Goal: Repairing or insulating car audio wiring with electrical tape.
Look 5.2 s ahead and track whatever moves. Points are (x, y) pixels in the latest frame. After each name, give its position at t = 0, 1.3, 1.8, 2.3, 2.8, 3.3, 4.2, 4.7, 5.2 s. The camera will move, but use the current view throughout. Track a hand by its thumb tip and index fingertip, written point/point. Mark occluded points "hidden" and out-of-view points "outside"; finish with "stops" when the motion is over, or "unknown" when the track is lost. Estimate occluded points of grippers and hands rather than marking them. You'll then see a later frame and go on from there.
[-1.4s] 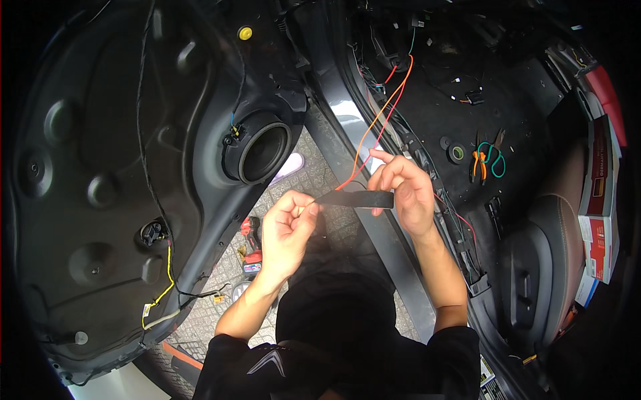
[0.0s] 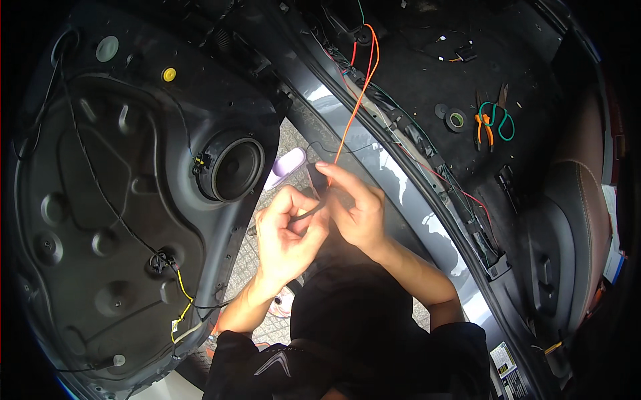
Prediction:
roll of black cloth tape: (317, 177) (337, 166) (349, 77) (322, 79) (390, 123) (355, 67) (344, 96) (349, 51) (368, 113)
red and orange wire harness: (339, 153) (337, 139) (352, 102) (366, 68) (355, 103) (355, 99) (363, 97) (345, 97) (351, 83)
left hand: (320, 211)/(309, 216) (304, 168)/(300, 173) (329, 140)/(332, 145) (312, 132)/(316, 131) (324, 130)/(320, 135) (335, 124)/(335, 146) (341, 120)/(333, 131) (335, 101)/(342, 108) (323, 106)/(317, 115)
right hand: (326, 192)/(325, 170) (343, 175)/(355, 163) (349, 109)/(342, 87) (332, 116)/(311, 97) (428, 102)/(404, 97) (356, 101)/(360, 72) (351, 114)/(368, 103) (351, 89)/(333, 62) (380, 100)/(383, 98)

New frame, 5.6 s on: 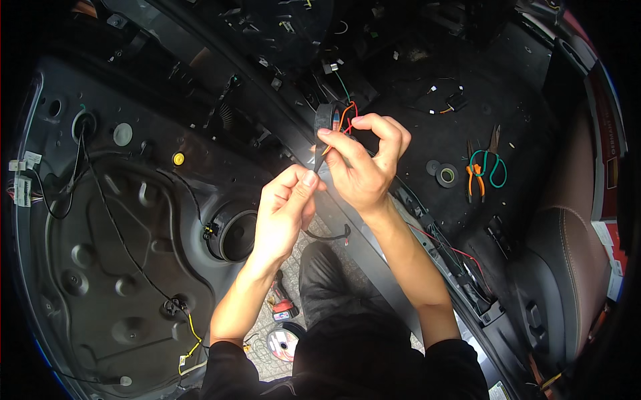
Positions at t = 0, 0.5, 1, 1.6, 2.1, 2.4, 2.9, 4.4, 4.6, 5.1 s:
roll of black cloth tape: (327, 120) (345, 174) (336, 160) (319, 145) (311, 152) (315, 162) (311, 121) (279, 112) (278, 110) (285, 97)
red and orange wire harness: (327, 153) (321, 165) (341, 125) (323, 147) (320, 147) (324, 157) (323, 137) (299, 121) (297, 121) (303, 117)
left hand: (314, 174)/(318, 191) (318, 172)/(323, 174) (314, 173)/(312, 169) (310, 186)/(297, 181) (314, 180)/(301, 180) (316, 187)/(306, 188) (306, 154)/(311, 155) (274, 136)/(273, 136) (275, 134)/(275, 133) (280, 126)/(277, 119)
right hand: (332, 147)/(328, 129) (326, 154)/(337, 145) (334, 188)/(348, 124) (310, 166)/(324, 148) (315, 166)/(312, 135) (321, 168)/(312, 150) (325, 144)/(327, 121) (350, 114)/(347, 102) (357, 104)/(356, 98) (333, 102)/(329, 83)

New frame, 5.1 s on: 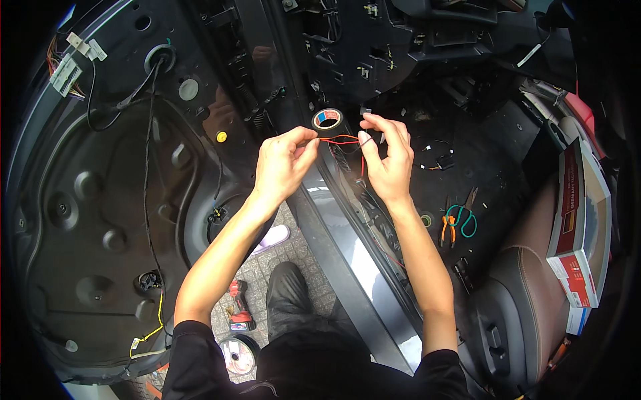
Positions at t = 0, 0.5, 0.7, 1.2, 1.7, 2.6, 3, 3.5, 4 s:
roll of black cloth tape: (327, 121) (329, 124) (330, 125) (337, 127) (351, 134) (348, 165) (354, 173) (370, 167) (339, 137)
red and orange wire harness: (337, 141) (337, 141) (337, 142) (341, 144) (341, 153) (353, 144) (369, 153) (368, 148) (340, 145)
left hand: (316, 142)/(314, 136) (317, 142)/(313, 140) (318, 142)/(314, 141) (323, 143)/(319, 141) (325, 157)/(323, 151) (332, 153)/(327, 163) (341, 157)/(340, 153) (338, 161)/(343, 151) (333, 158)/(323, 156)
right hand: (363, 137)/(365, 121) (378, 148)/(374, 144) (374, 145)/(372, 138) (379, 156)/(376, 144) (363, 136)/(365, 121) (349, 142)/(358, 143) (362, 171)/(377, 156) (378, 151)/(377, 144) (334, 151)/(347, 137)

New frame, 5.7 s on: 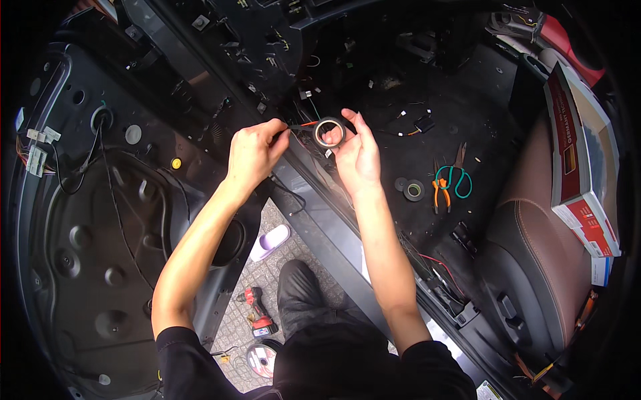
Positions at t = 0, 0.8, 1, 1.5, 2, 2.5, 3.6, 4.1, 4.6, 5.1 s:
roll of black cloth tape: (330, 133) (321, 108) (297, 116) (307, 107) (329, 134) (297, 122) (296, 115) (296, 114) (306, 108) (299, 151)
red and orange wire harness: (303, 126) (317, 121) (291, 137) (309, 134) (304, 137) (301, 132) (303, 131) (305, 142) (298, 130) (302, 129)
left hand: (290, 134)/(284, 132) (308, 132)/(304, 141) (291, 144)/(291, 147) (309, 139)/(313, 141) (298, 142)/(300, 142) (298, 136)/(287, 144) (294, 134)/(297, 130) (294, 138)/(292, 134) (291, 137)/(290, 132) (290, 131)/(293, 127)
right hand: (347, 121)/(338, 114) (320, 121)/(322, 109) (300, 133)/(299, 125) (314, 130)/(301, 117) (352, 111)/(334, 118) (300, 136)/(303, 123) (310, 141)/(308, 138) (296, 123)/(309, 108) (314, 112)/(318, 91) (302, 141)/(311, 143)

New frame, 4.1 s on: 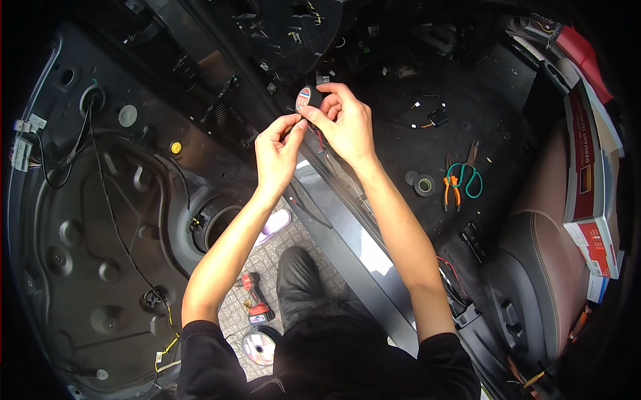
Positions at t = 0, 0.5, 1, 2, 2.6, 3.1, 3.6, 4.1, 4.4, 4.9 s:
roll of black cloth tape: (307, 99) (318, 94) (308, 138) (307, 101) (284, 100) (330, 131) (325, 129) (324, 146) (332, 145) (351, 133)
red and orange wire harness: (314, 129) (308, 116) (312, 116) (315, 119) (301, 117) (315, 124) (325, 118) (331, 125) stops
left hand: (303, 124)/(301, 120) (301, 123)/(300, 119) (300, 118)/(303, 113) (313, 128)/(314, 128) (305, 125)/(300, 115) (308, 125)/(312, 117) (317, 123)/(321, 125) (324, 124)/(324, 116) (330, 123)/(333, 128) (329, 119)/(338, 124)
right hand: (307, 108)/(321, 93) (328, 99)/(333, 76) (312, 129)/(321, 131) (320, 118)/(327, 114) (307, 106)/(302, 89) (335, 110)/(332, 115) (330, 127)/(325, 123) (332, 130)/(317, 132) (344, 132)/(337, 135) (341, 146)/(355, 143)

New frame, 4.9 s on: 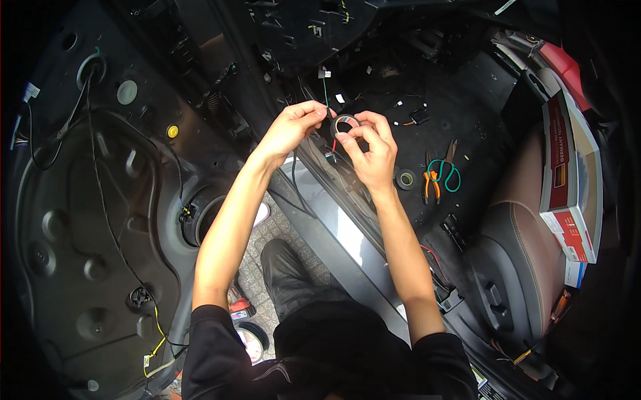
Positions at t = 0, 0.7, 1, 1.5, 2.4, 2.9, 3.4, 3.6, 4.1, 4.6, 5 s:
roll of black cloth tape: (346, 127) (328, 140) (327, 142) (327, 140) (353, 144) (336, 151) (330, 147) (327, 152) (347, 167) (328, 160) (336, 174)
red and orange wire harness: (330, 115) (338, 116) (335, 124) (337, 108) (345, 132) (336, 126) (338, 119) (330, 120) (334, 142) (332, 127) (331, 132)
left hand: (326, 112)/(333, 118) (337, 117)/(336, 122) (337, 119)/(334, 129) (336, 116)/(335, 118) (339, 162)/(338, 156) (332, 163)/(340, 164) (335, 155)/(332, 147) (325, 156)/(314, 144) (326, 171)/(328, 171) (331, 174)/(332, 159) (323, 173)/(326, 171)
right hand: (336, 139)/(349, 137) (345, 123)/(325, 122) (338, 136)/(319, 144) (333, 157)/(328, 138) (362, 141)/(355, 144) (346, 135)/(341, 135) (335, 141)/(324, 137) (342, 150)/(332, 135) (354, 157)/(359, 150) (327, 158)/(328, 139) (344, 182)/(343, 172)

